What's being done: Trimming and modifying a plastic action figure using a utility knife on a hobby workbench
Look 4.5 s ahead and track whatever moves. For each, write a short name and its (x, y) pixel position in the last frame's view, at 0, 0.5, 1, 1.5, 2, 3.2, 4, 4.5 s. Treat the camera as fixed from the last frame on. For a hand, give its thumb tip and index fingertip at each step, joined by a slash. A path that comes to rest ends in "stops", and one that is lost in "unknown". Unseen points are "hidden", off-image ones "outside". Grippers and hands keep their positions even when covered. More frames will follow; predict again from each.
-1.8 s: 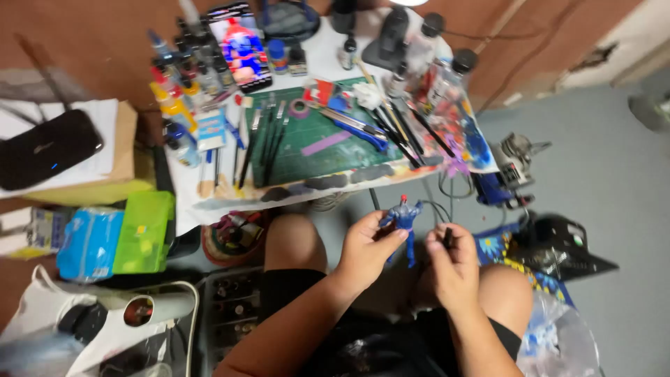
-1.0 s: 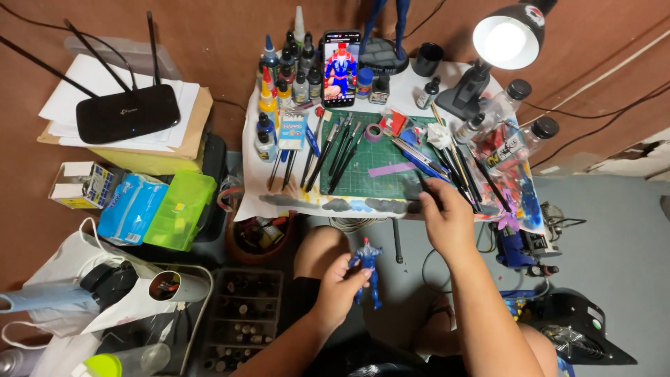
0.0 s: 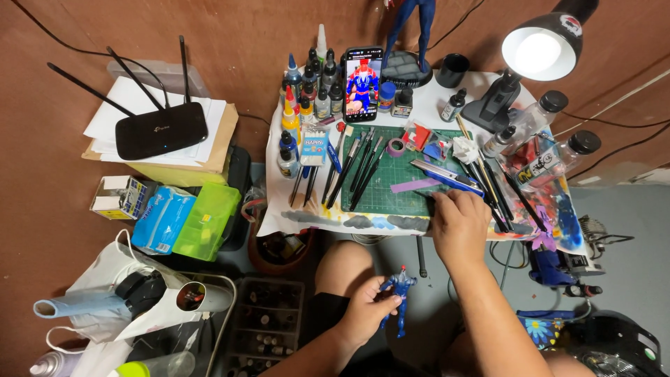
black tweezers: (431, 198) (439, 201) (439, 201) (439, 201) (439, 201) (411, 156) stops
right hand: (438, 205)/(435, 195) (420, 300)/(421, 285) (409, 319)/(410, 304) (411, 318)/(410, 305) (448, 260)/(447, 255) (408, 154)/(407, 154) (407, 155)/(409, 159) (409, 153)/(413, 159)

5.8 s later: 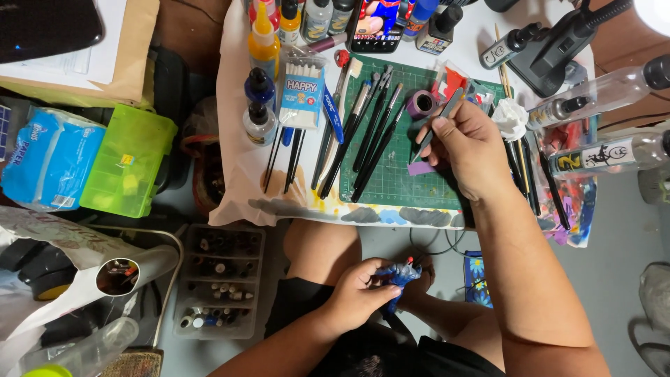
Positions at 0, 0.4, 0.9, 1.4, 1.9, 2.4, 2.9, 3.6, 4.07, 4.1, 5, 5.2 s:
black tweezers: (439, 124) (440, 123) (440, 123) (441, 124) (443, 125) (457, 142) (425, 168) (397, 163) (427, 161) (428, 162) (398, 161) (429, 161)
right hand: (436, 119)/(435, 123) (440, 118)/(445, 127) (437, 119)/(438, 126) (438, 120)/(436, 123) (442, 118)/(449, 129) (451, 145)/(454, 137) (420, 171)/(417, 164) (415, 171)/(424, 164) (421, 164)/(421, 161) (419, 164)/(419, 161) (419, 170)/(426, 163) (425, 165)/(424, 168)

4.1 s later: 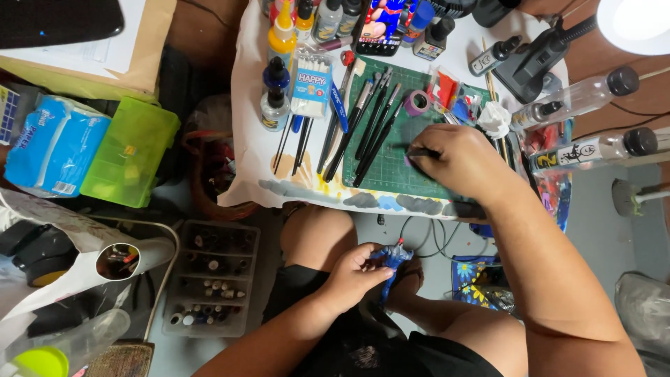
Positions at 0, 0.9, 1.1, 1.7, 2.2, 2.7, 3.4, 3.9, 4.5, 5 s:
blue action figure: (394, 260) (391, 259) (392, 260) (390, 260) (391, 259) (391, 260) (386, 259) (417, 267) (453, 294) (456, 294)
black tweezers: (423, 153) (396, 153) (424, 152) (414, 155) (393, 153) (396, 156) (482, 172) (486, 282) (492, 311) (489, 306)
small piece of purple tape: hidden hidden hidden hidden hidden hidden (463, 181) (461, 276) (464, 300) (463, 296)
left hand: (392, 271)/(392, 261) (390, 270)/(390, 257) (390, 270)/(391, 259) (389, 270)/(390, 257) (389, 271)/(390, 258) (389, 270)/(390, 257) (387, 267)/(385, 249) (419, 281)/(421, 252) (454, 309)/(454, 271) (454, 307)/(459, 280)
right hand: (415, 155)/(415, 152) (414, 162)/(421, 156) (421, 155)/(419, 158) (414, 160)/(412, 157) (411, 168)/(415, 156) (413, 165)/(419, 159) (465, 184)/(462, 183) (461, 278)/(462, 279) (467, 306)/(466, 310) (473, 300)/(470, 303)

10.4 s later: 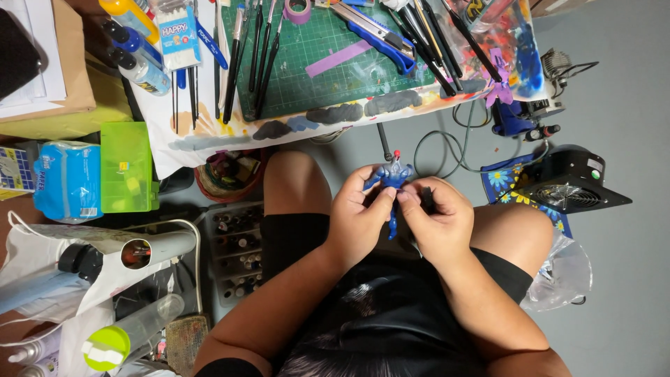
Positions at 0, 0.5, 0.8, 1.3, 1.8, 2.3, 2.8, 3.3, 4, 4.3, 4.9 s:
blue action figure: (393, 186) (395, 188) (395, 188) (396, 186) (395, 185) (396, 186) (397, 186) (406, 191) stops
black tweezers: (427, 199) (428, 198) (427, 198) (427, 195) (427, 195) (427, 196) (429, 196) (441, 185) (448, 183) (473, 190) (441, 207)
small piece of purple tape: (397, 191) (396, 194) (396, 194) (397, 190) (396, 188) (397, 189) hidden hidden (436, 160) (451, 184) (411, 194)
left hand: (390, 190)/(388, 165) (388, 189)/(389, 168) (387, 189)/(388, 167) (387, 188)/(387, 167) (386, 186)/(388, 167) (387, 187)/(389, 166) (390, 193)/(388, 167) (402, 203)/(399, 176) (406, 208)/(393, 174) (402, 201)/(389, 168) (405, 201)/(399, 173)
right hand: (401, 190)/(406, 194) (407, 189)/(408, 195) (406, 189)/(409, 195) (405, 192)/(407, 196) (404, 188)/(408, 192) (404, 187)/(408, 194) (408, 187)/(412, 193) (412, 186)/(438, 166) (410, 184)/(442, 161) (445, 186)/(455, 180) (413, 194)/(415, 194)

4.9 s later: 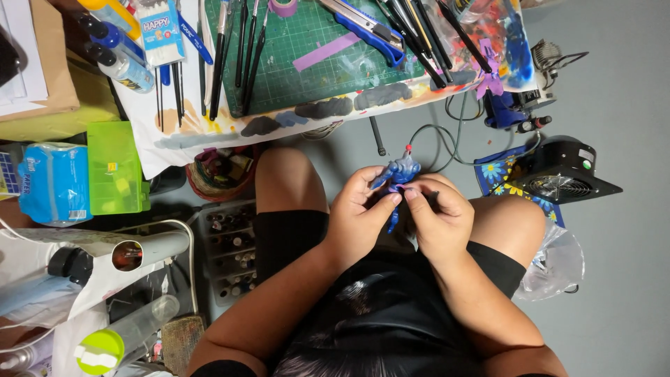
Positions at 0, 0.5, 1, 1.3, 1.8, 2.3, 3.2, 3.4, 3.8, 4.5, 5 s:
right hand: (405, 188)/(406, 188) (405, 187)/(407, 188) (406, 186)/(406, 189) (405, 187)/(405, 190) (405, 187)/(404, 190) (405, 187)/(404, 190) (403, 188)/(402, 193) (404, 188)/(403, 190) (407, 190)/(412, 189) (410, 190)/(417, 193) (409, 193)/(417, 197)

